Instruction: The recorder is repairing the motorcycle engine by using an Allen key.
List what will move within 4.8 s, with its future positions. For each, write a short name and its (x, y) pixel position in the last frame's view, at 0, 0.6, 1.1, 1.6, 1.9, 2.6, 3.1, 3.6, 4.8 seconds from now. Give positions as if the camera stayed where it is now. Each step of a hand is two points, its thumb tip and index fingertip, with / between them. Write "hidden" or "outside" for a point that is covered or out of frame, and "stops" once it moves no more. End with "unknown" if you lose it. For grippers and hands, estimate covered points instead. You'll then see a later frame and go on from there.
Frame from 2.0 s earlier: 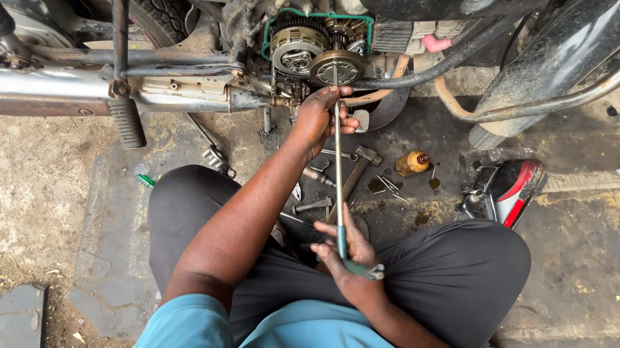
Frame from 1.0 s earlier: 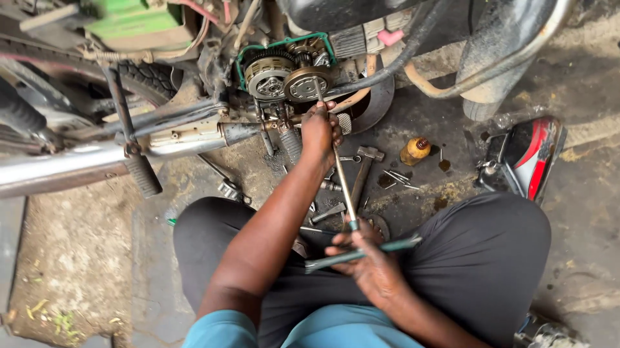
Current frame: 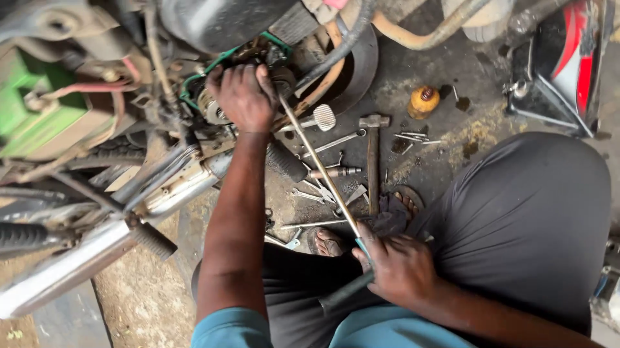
long T-handle wrench with teal handle: (325, 179) (332, 173) (330, 176) (331, 189) (334, 184) (334, 181) (338, 178) (336, 178) (330, 184)
left hand: (260, 63)/(256, 66) (260, 54)/(260, 67) (259, 57)/(256, 61) (285, 114)/(284, 103) (289, 111)/(289, 99) (283, 108)/(286, 96) (281, 56)/(265, 66) (279, 52)/(268, 63) (290, 109)/(296, 102)
right hand: (360, 254)/(361, 223) (367, 247)/(370, 221) (358, 248)/(365, 224) (371, 273)/(364, 232) (356, 251)/(364, 226) (367, 245)/(366, 215) (361, 245)/(369, 209) (350, 257)/(349, 228) (356, 255)/(363, 227)

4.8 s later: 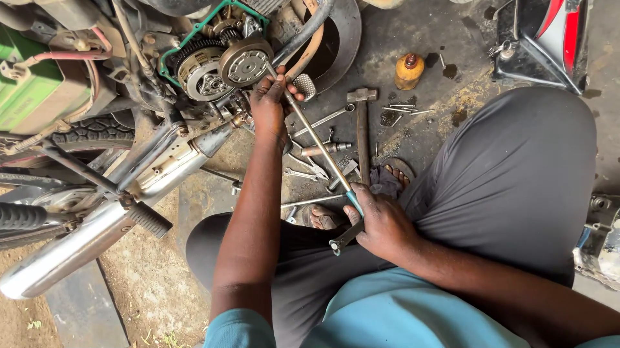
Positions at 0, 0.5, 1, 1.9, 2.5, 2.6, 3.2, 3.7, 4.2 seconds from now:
long T-handle wrench with teal handle: (321, 147) (326, 138) (327, 131) (327, 135) (327, 134) (327, 135) (318, 140) (301, 157) (296, 152)
left hand: (279, 76)/(285, 69) (252, 69)/(252, 63) (271, 10)/(257, 19) (266, 8)/(259, 11) (261, 13)/(255, 18) (258, 15)/(255, 23) (256, 28)/(238, 35) (250, 93)/(258, 97) (249, 92)/(253, 85)
right hand: (348, 212)/(353, 185) (375, 199)/(361, 165) (366, 194)/(367, 181) (366, 197)/(364, 184) (368, 195)/(366, 182) (368, 197)/(366, 184) (354, 202)/(357, 190) (339, 217)/(345, 202) (334, 215)/(339, 201)

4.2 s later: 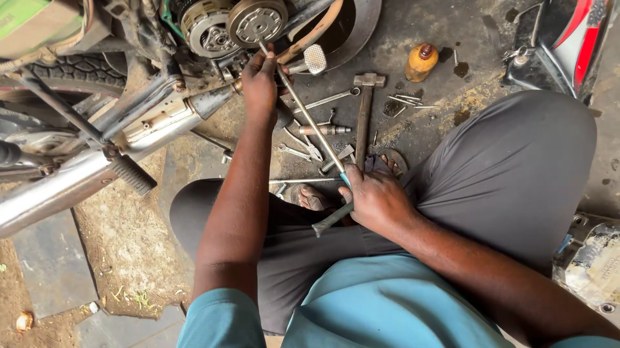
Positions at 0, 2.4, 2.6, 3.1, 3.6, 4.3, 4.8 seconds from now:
long T-handle wrench with teal handle: (312, 124) (333, 147) (320, 133) (312, 134) (310, 137) (307, 134) (307, 132)
right hand: (343, 192)/(350, 179) (345, 212)/(356, 196) (330, 206)/(342, 186) (339, 213)/(347, 190) (335, 220)/(345, 198) stops

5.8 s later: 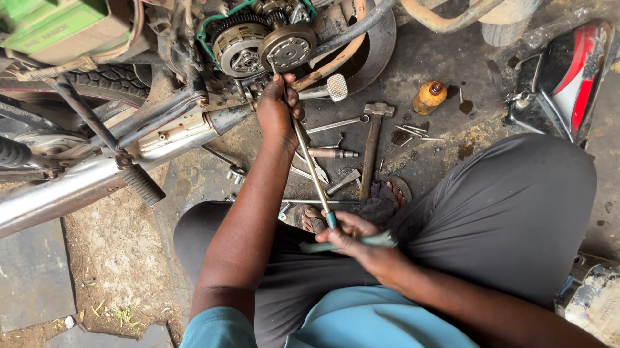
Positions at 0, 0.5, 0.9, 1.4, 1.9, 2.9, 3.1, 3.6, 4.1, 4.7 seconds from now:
long T-handle wrench with teal handle: (308, 159) (317, 163) (305, 165) (313, 157) (311, 159) (326, 164) (319, 164) (306, 160) (316, 154) (317, 154)
left hand: (274, 77)/(291, 79) (275, 69)/(288, 70) (266, 69)/(281, 70) (322, 45)/(326, 45) (315, 50)/(327, 39) (326, 46)/(336, 43) (320, 43)/(332, 33) (272, 78)/(285, 80) (287, 66)/(299, 67) (285, 68)/(299, 68)
right hand: (332, 239)/(324, 221) (377, 221)/(412, 188) (336, 225)/(328, 191) (342, 227)/(340, 197) (330, 239)/(337, 205) (344, 234)/(351, 208) (338, 231)/(343, 200) (331, 237)/(334, 197) (329, 230)/(341, 198) (332, 232)/(343, 202)

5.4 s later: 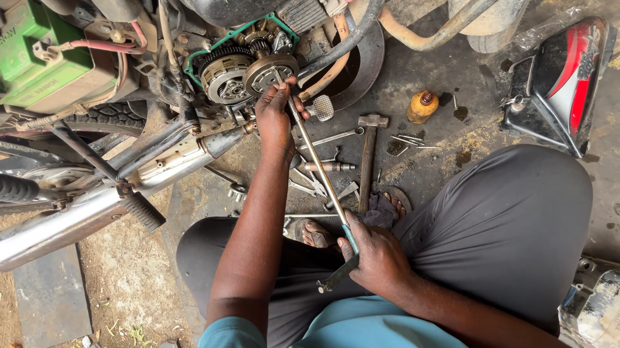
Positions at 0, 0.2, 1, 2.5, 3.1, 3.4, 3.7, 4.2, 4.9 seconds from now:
long T-handle wrench with teal handle: (320, 166) (320, 166) (320, 166) (340, 170) (332, 170) (332, 167) (331, 165) (336, 161) (352, 168)
left hand: (282, 84)/(297, 82) (283, 83)/(297, 82) (283, 83)/(297, 82) (292, 26)/(283, 32) (296, 87)/(302, 86) (298, 87)/(304, 82) (298, 85)/(303, 80) (285, 66)/(280, 62) (315, 52)/(296, 59)
right hand: (341, 243)/(349, 212) (342, 243)/(349, 212) (342, 243)/(350, 212) (360, 231)/(367, 216) (357, 243)/(364, 228) (354, 243)/(360, 224) (354, 241)/(359, 220) (366, 233)/(369, 220) (370, 248)/(382, 235)

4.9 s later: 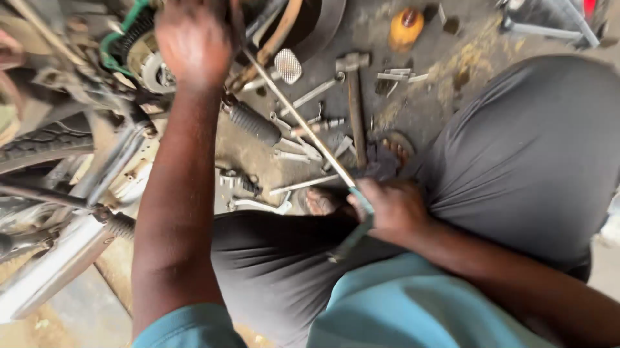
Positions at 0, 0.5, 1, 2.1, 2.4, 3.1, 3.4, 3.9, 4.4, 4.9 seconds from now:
long T-handle wrench with teal handle: (312, 135) (288, 168) (283, 162) (290, 156) (281, 163) (290, 160) (274, 156) (496, 112) hidden hidden
left hand: (231, 10)/(213, 24) (222, 88)/(232, 86) (222, 89)/(228, 81) (221, 95)/(227, 84) (189, 35)/(172, 26) unknown
right hand: (351, 215)/(360, 199) (335, 233)/(339, 221) (333, 230)/(336, 217) (352, 211)/(332, 182) (345, 218)/(323, 187) (348, 212)/(335, 193) (344, 218)/(320, 196) (532, 213)/(513, 194) (595, 165)/(593, 154) (604, 118)/(604, 115)

